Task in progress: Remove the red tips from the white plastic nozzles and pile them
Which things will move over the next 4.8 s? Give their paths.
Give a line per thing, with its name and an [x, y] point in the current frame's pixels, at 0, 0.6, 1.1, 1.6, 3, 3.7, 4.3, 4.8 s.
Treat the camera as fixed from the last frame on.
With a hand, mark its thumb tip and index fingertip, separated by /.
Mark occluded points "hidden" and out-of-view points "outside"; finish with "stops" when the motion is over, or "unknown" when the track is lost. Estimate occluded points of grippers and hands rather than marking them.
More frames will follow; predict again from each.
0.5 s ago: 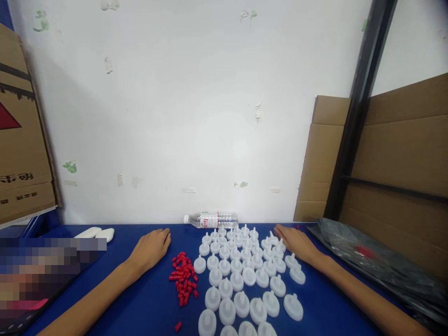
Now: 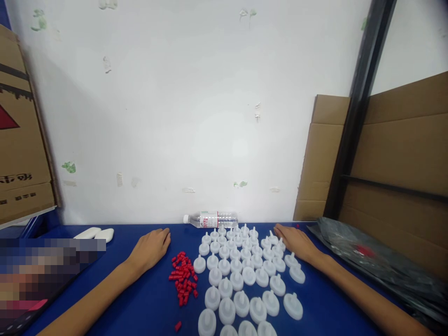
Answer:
white plastic nozzle: [267, 243] [267, 243] [267, 243] [267, 243] [267, 246] [241, 258] [239, 284] [239, 288]
small red tip: [178, 326] [178, 326] [178, 326] hidden hidden hidden hidden [220, 288]
left hand: [170, 236]/[168, 238] [169, 234]/[168, 239] [181, 232]/[171, 245] outside [180, 325]/[183, 327] [224, 248]/[225, 245] [232, 294]/[233, 297] [228, 290]/[233, 295]
right hand: [276, 230]/[278, 236] [276, 230]/[278, 235] [281, 220]/[282, 227] [271, 237]/[273, 242] [268, 242]/[269, 242] [240, 262]/[234, 257] [231, 299]/[231, 281] [233, 308]/[235, 286]

